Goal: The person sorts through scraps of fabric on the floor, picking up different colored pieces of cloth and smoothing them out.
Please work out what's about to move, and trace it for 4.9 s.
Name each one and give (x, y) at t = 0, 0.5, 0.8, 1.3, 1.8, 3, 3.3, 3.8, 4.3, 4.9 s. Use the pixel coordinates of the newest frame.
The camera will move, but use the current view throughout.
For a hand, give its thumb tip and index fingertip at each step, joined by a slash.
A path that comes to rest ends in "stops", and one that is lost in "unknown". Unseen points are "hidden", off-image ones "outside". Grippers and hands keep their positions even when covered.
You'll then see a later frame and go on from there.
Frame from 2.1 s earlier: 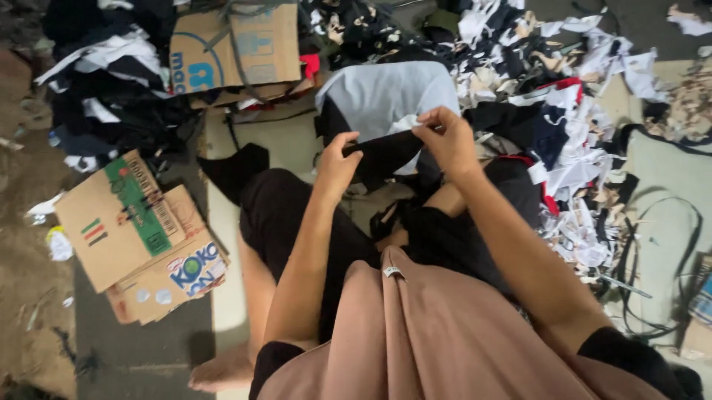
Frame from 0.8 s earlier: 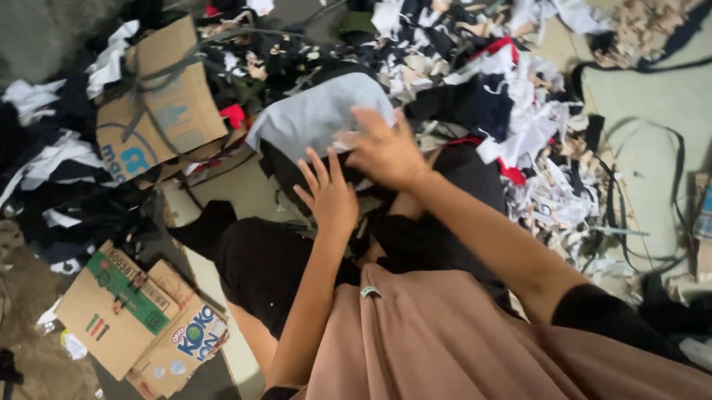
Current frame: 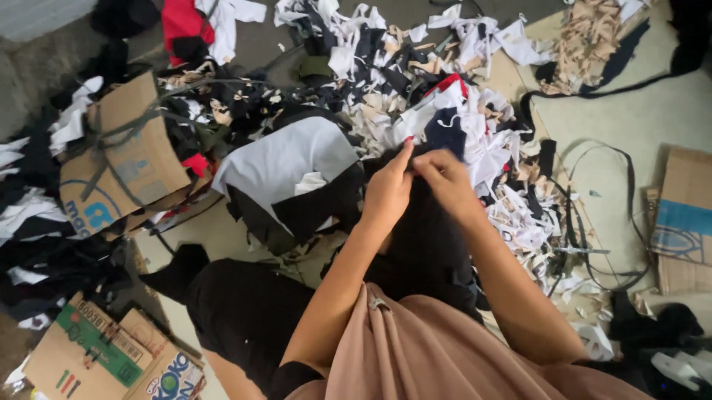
pointed black fabric scrap: (417, 183) (346, 163) (341, 195) (336, 184) (323, 147) (334, 151) stops
navy fabric scrap: (445, 133) (445, 133) (445, 133) (445, 133) (445, 133) (445, 133) (463, 119) (440, 168) (380, 189) (327, 242)
left hand: (407, 175)/(409, 142) (335, 162)/(335, 135) (316, 189)/(316, 168) (309, 184)/(310, 171) (308, 178)/(314, 168) (348, 223)/(323, 190) (367, 204)/(341, 168) (437, 170)/(441, 171) (377, 202)/(380, 204) (319, 248)/(313, 230)
right hand: (417, 162)/(415, 164) (365, 153)/(371, 141) (356, 179)/(363, 174) (339, 157)/(347, 151) (354, 161)/(341, 163) (324, 194)/(316, 165) (415, 147)/(418, 138) (441, 189)/(444, 187) (377, 193)/(375, 188) (336, 254)/(332, 244)

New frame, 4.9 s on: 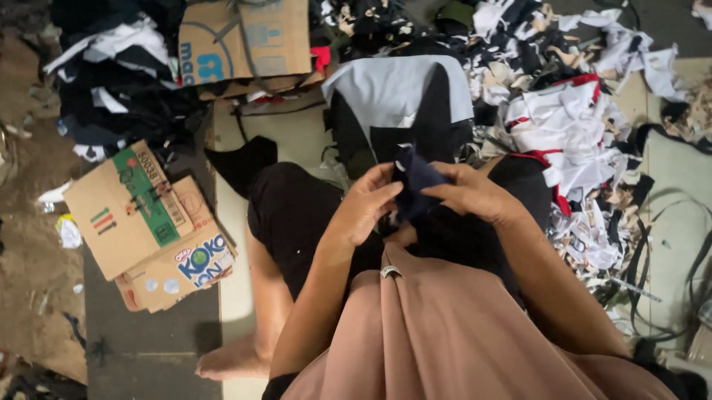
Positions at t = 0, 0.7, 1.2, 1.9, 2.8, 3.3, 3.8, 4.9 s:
navy fabric scrap: (414, 183) (371, 142) (379, 126) stops
stringy white fabric shred: hidden (402, 185) (398, 177) (398, 177) (445, 127) (425, 104) stops
left hand: (405, 185)/(402, 167) (344, 159)/(332, 144) (361, 162)/(336, 131) (374, 159)/(357, 132) (382, 160)/(368, 132) (391, 155)/(380, 125) (407, 155)/(398, 125) (526, 144)/(527, 129)
right hand: (421, 197)/(416, 187) (387, 149)/(387, 114) (396, 143)/(396, 107) (381, 135)/(375, 108) (447, 115)/(452, 131) (388, 142)/(391, 112) (407, 143)/(404, 115) (538, 128)/(536, 128)

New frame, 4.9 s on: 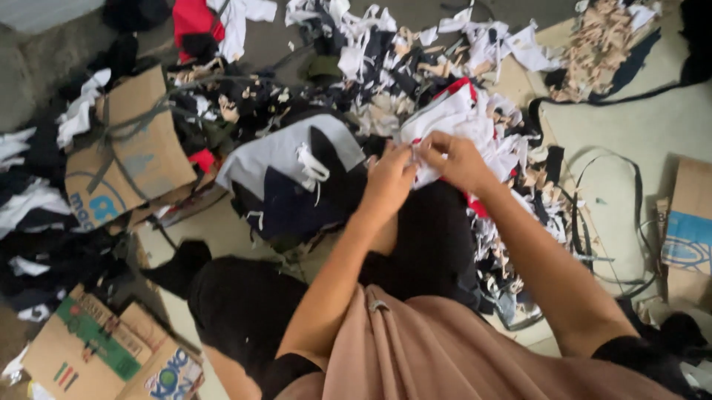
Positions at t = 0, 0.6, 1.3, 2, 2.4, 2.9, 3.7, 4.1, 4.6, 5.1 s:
white fabric strip: (421, 162) (336, 207) (301, 310) (300, 222) (303, 205) stops
white fabric strip: hidden hidden hidden hidden hidden hidden hidden hidden (443, 171) (388, 215)
left hand: (418, 167)/(414, 152) (327, 211)/(328, 203) (310, 289)/(319, 256) (261, 241)/(253, 212) (256, 225)/(240, 205) (310, 220)/(288, 199) (411, 189)/(395, 159) (437, 193)/(426, 170) (444, 192)/(438, 169) (370, 222)/(374, 207)
right hand: (419, 151)/(418, 151) (334, 170)/(341, 179) (291, 230)/(291, 274) (343, 197)/(338, 178) (350, 181)/(347, 168) (306, 221)/(297, 191) (443, 161)/(444, 146) (460, 167)/(467, 150) (448, 180)/(446, 168) (433, 225)/(431, 217)

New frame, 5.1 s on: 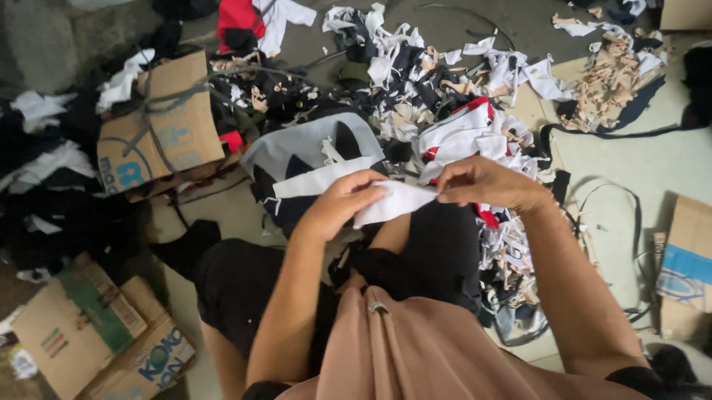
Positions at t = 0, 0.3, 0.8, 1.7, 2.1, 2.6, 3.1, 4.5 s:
white fabric strip: (395, 202) (364, 226) (335, 191) (297, 160) (294, 164) (306, 160) stops
left hand: (383, 194)/(387, 183) (374, 215)/(381, 202) (312, 203)/(313, 182) (271, 173)/(263, 155) (264, 177)/(253, 159) (312, 185)/(291, 166) (317, 185)/(297, 167) (428, 140)/(433, 134)
right hand: (441, 203)/(440, 196) (381, 229)/(379, 212) (365, 168)/(370, 166) (335, 145)/(339, 142) (332, 151)/(337, 147) (316, 182)/(312, 153) (319, 184)/(316, 154) (461, 157)/(462, 151)

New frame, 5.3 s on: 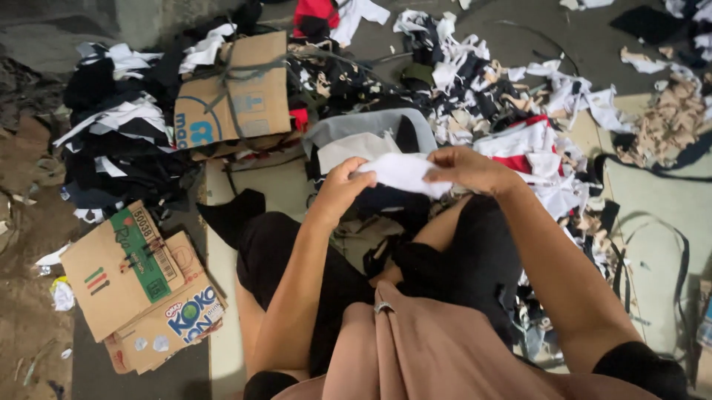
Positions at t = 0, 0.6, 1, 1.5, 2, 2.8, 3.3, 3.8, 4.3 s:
white fabric strip: (406, 173) (380, 149) (380, 130) stops
ragged white fabric scrap: hidden hidden hidden hidden hidden (504, 166) (517, 173) (494, 173) (531, 186)
left hand: (380, 177)/(377, 169) (356, 164)/(349, 148) (368, 158)/(354, 133) (370, 165)/(357, 142) (455, 162)/(451, 128) (493, 166)/(496, 157) (519, 176)/(531, 157) (473, 198)/(482, 192) (421, 218)/(430, 210)
right hand: (423, 180)/(421, 174) (411, 144)/(415, 128) (371, 161)/(371, 138) (374, 160)/(373, 137) (470, 154)/(470, 143) (499, 162)/(507, 153) (528, 167)/(538, 162) (511, 178)/(512, 170) (473, 165)/(475, 162)

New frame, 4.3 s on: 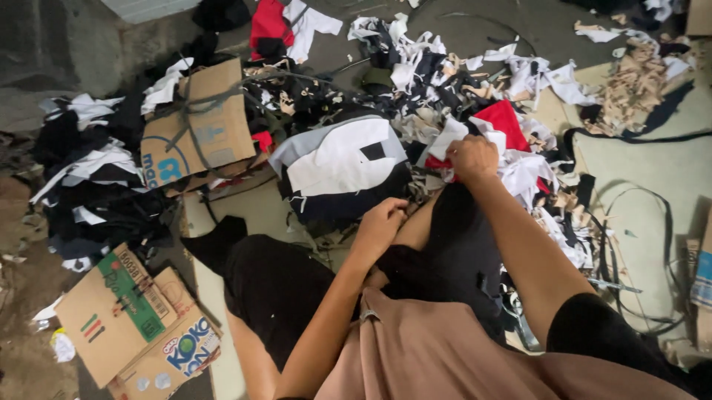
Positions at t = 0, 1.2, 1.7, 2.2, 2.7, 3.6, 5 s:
white fabric strip: (447, 139) (432, 183) (374, 202) (316, 171) (317, 134) stops
left hand: (399, 213)/(408, 203) (425, 181)/(430, 170) (346, 190)/(348, 178) (273, 186)/(276, 176) (270, 168)/(253, 156) (433, 146)/(420, 113) (413, 176)/(420, 162)
right hand: (450, 152)/(451, 149) (455, 151)/(439, 140) (359, 191)/(350, 191) (334, 161)/(327, 153) (328, 131)/(322, 121) (413, 143)/(413, 110) (445, 170)/(443, 155)

